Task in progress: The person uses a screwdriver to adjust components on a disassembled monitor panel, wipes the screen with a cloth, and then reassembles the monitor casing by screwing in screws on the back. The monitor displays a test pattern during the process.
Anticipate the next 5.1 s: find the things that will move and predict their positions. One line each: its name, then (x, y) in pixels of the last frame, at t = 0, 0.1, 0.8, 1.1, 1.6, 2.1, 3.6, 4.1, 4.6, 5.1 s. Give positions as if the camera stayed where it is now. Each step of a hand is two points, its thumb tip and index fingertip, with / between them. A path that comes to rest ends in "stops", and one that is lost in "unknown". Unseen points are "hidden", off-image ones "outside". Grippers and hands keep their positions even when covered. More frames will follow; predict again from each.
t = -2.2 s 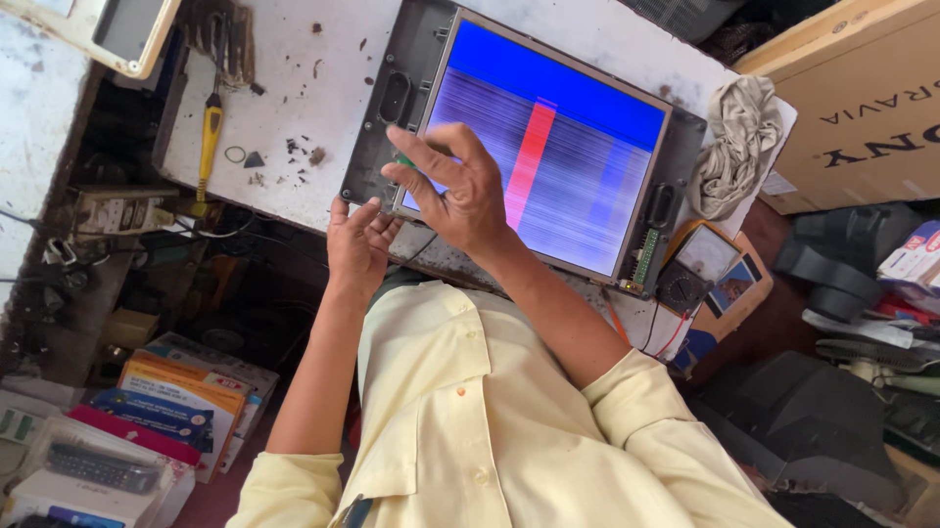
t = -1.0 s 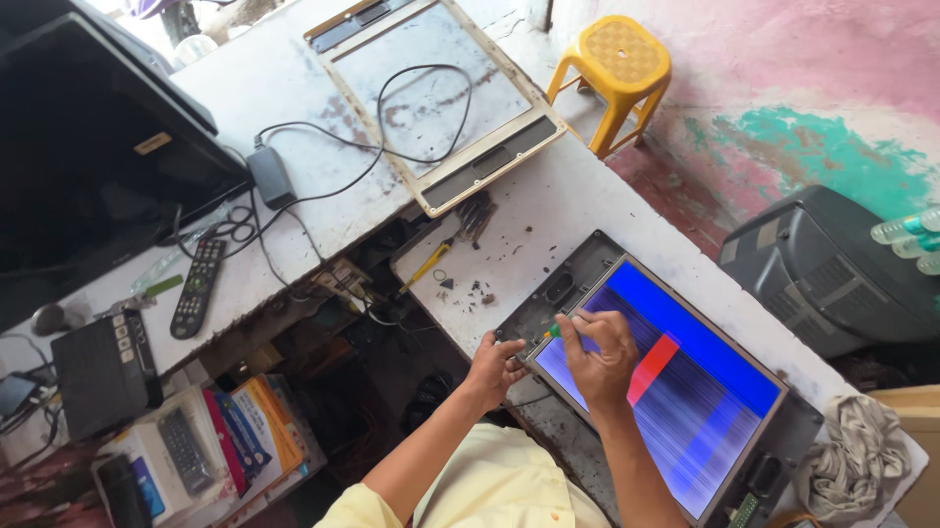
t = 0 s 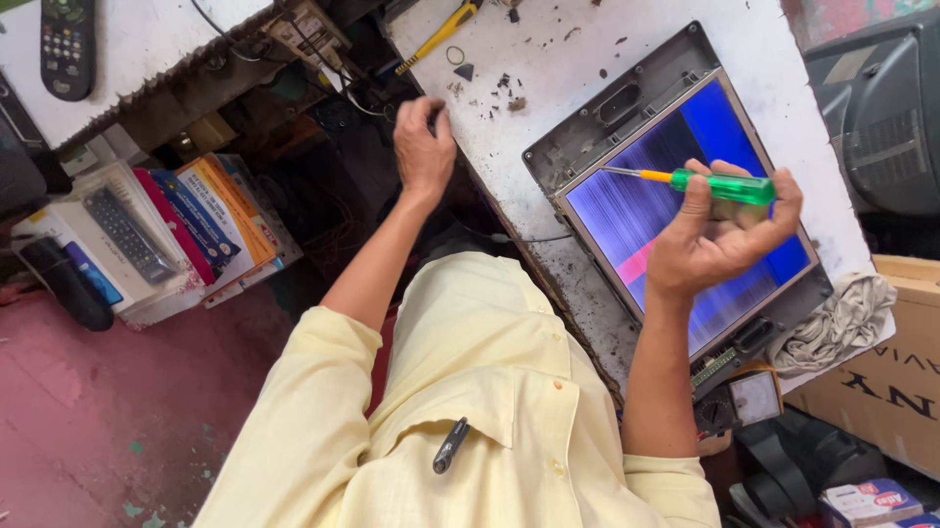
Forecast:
green-handled screwdriver: (690, 180) (693, 183) (742, 225) (722, 215) (737, 201) (752, 166) (721, 100) (723, 85) (718, 84) (733, 63)
left hand: (443, 113)/(442, 104) (439, 101)/(437, 91) (517, 118)/(516, 120) (606, 173)/(612, 173) (621, 158)/(625, 161) (636, 142)/(637, 148) (589, 110)/(584, 96) (586, 108)/(581, 92) (569, 118)/(560, 103) (545, 124)/(543, 120)
right hand: (701, 178)/(777, 179) (706, 180)/(785, 184) (766, 230)/(844, 244) (746, 219)/(817, 231) (755, 205)/(822, 220) (764, 171)/(836, 174) (734, 98)/(784, 66) (720, 97)/(776, 61) (724, 86)/(767, 57) (751, 61)/(767, 77)

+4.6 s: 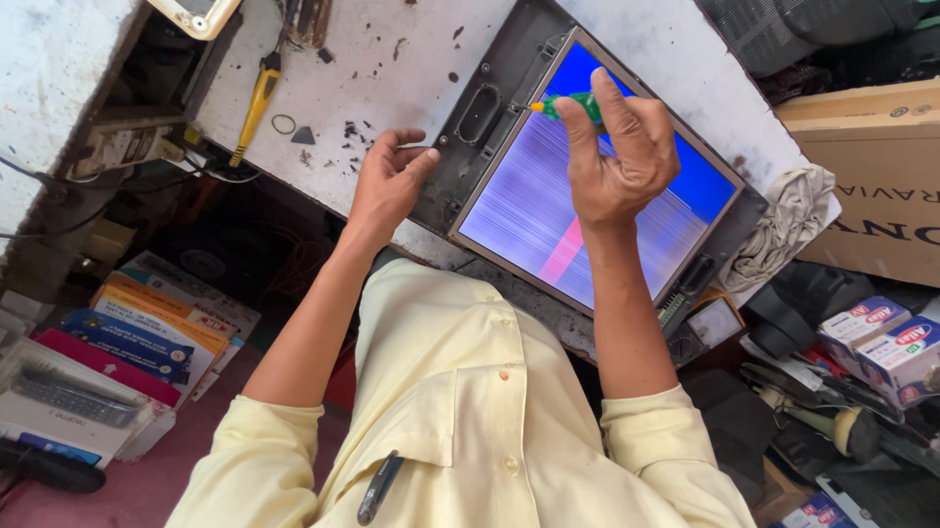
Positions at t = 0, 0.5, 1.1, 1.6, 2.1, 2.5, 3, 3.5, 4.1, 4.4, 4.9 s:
green-handled screwdriver: (558, 107) (558, 99) (557, 98) (543, 106) (531, 111) (556, 94) (637, 193) (630, 275) (729, 283) (729, 254) (716, 182)
left hand: (434, 156)/(422, 134) (412, 172)/(412, 160) (413, 174)/(411, 157) (397, 196)/(405, 183) (406, 208)/(408, 189) (368, 200)/(365, 186) (335, 159)/(334, 156) (495, 240)/(499, 233) (598, 242)/(600, 238) (593, 221)/(597, 216) (577, 170)/(579, 166)
right hand: (565, 105)/(598, 63) (577, 90)/(599, 107) (573, 90)/(596, 107) (554, 89)/(591, 99) (542, 83)/(576, 107) (558, 84)/(625, 59) (645, 183)/(726, 183) (660, 283)/(694, 262) (755, 291)/(791, 279) (751, 260)/(788, 252) (739, 182)/(800, 164)

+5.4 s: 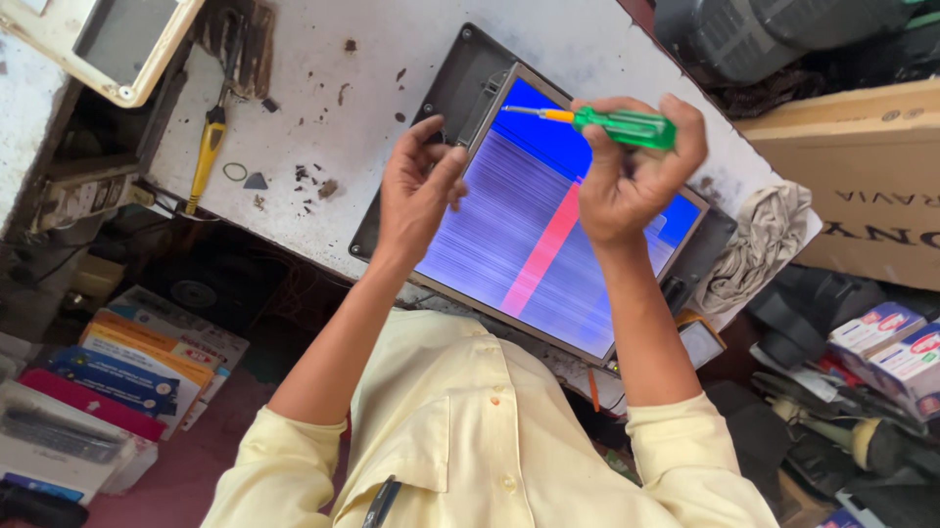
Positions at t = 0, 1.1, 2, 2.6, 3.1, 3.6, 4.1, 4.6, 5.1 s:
green-handled screwdriver: (590, 120) (535, 54) (541, 83) (511, 77) (523, 68) (518, 80) (519, 67) (526, 48) (518, 58)
left hand: (461, 152)/(445, 118) (385, 166)/(381, 153) (379, 179)/(371, 162) (247, 262)/(234, 256) (260, 252)/(253, 244) (278, 210)/(268, 210) (269, 219)/(261, 225) (304, 236)/(301, 233) (316, 233)/(321, 237)
right hand: (589, 128)/(666, 98) (540, 58)/(574, 3) (561, 72)/(586, 28) (522, 61)/(560, 13) (556, 29)/(578, 48) (541, 40)/(572, 74) (535, 26)/(572, 61) (556, 9)/(577, 28) (535, 14)/(562, 40)

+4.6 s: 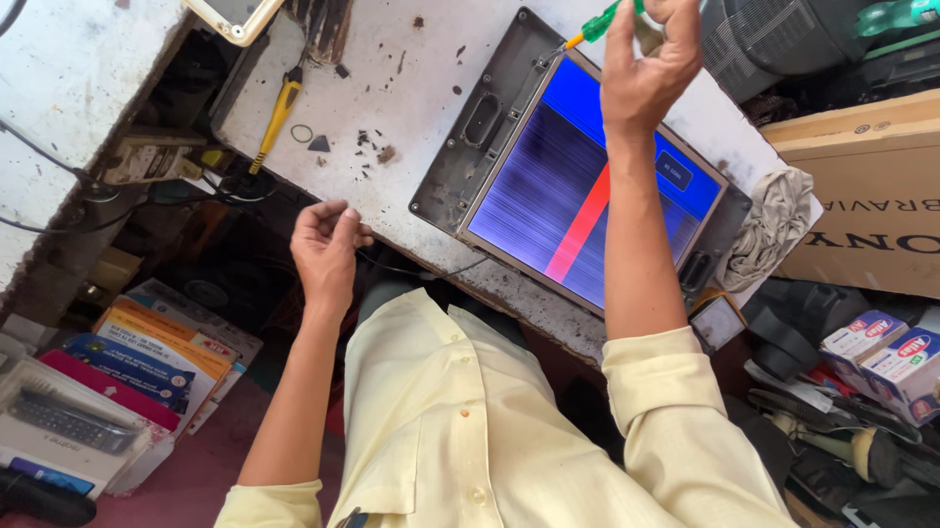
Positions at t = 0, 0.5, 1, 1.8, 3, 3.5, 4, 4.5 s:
green-handled screwdriver: (593, 29) (585, 39) (655, 90) (775, 362) (835, 269) (831, 265) stops
left hand: (350, 212)/(346, 209) (361, 209)/(364, 215) (435, 217)/(437, 210) (646, 292)/(648, 291) (603, 250)/(600, 241) (609, 249)/(604, 240) stops
right hand: outside/(645, 11) outside/(630, 22) (650, 93)/(735, 66) (772, 364)/(842, 374) (821, 267)/(879, 266) (817, 261)/(877, 261) stops

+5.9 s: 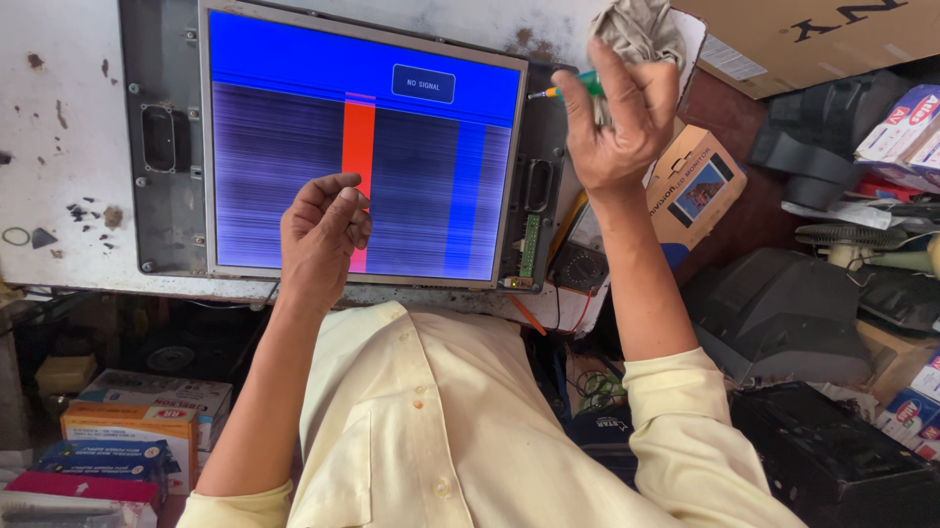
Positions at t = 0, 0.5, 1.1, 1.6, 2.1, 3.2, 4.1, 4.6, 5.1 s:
left hand: (349, 190)/(354, 178) (349, 189)/(354, 177) (348, 189)/(353, 178) (356, 189)/(359, 179) (353, 192)/(358, 181) (314, 244)/(321, 241) (62, 278)/(51, 278) (72, 244)/(65, 237) (102, 243)/(81, 237)
right hand: (557, 83)/(597, 36) (575, 83)/(616, 37) (583, 94)/(611, 88) (577, 102)/(597, 106) (575, 84)/(614, 105) (585, 44)/(620, 75) unknown

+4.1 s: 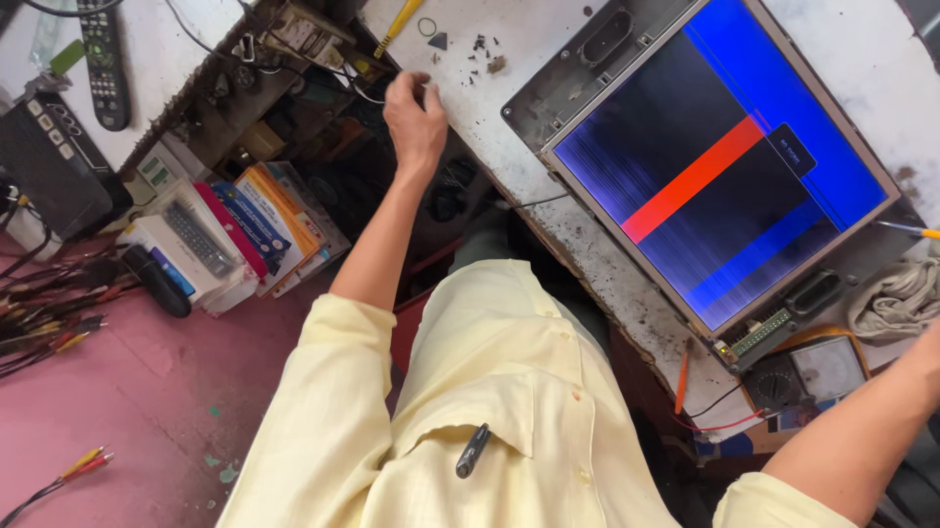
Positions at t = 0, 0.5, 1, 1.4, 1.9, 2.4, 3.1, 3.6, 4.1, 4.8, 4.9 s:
green-handled screwdriver: hidden hidden hidden outside outside (935, 482) (884, 476) (878, 458) (876, 459) (919, 402) (911, 390)
left hand: (433, 86)/(426, 81) (455, 71)/(457, 63) (460, 85)/(455, 70) (471, 70)/(471, 59) (622, 143)/(630, 148) (762, 295)/(770, 305) (773, 329)/(788, 336) (775, 342)/(779, 344) (763, 343)/(766, 347) (728, 312)/(729, 305) (720, 304)/(721, 298)

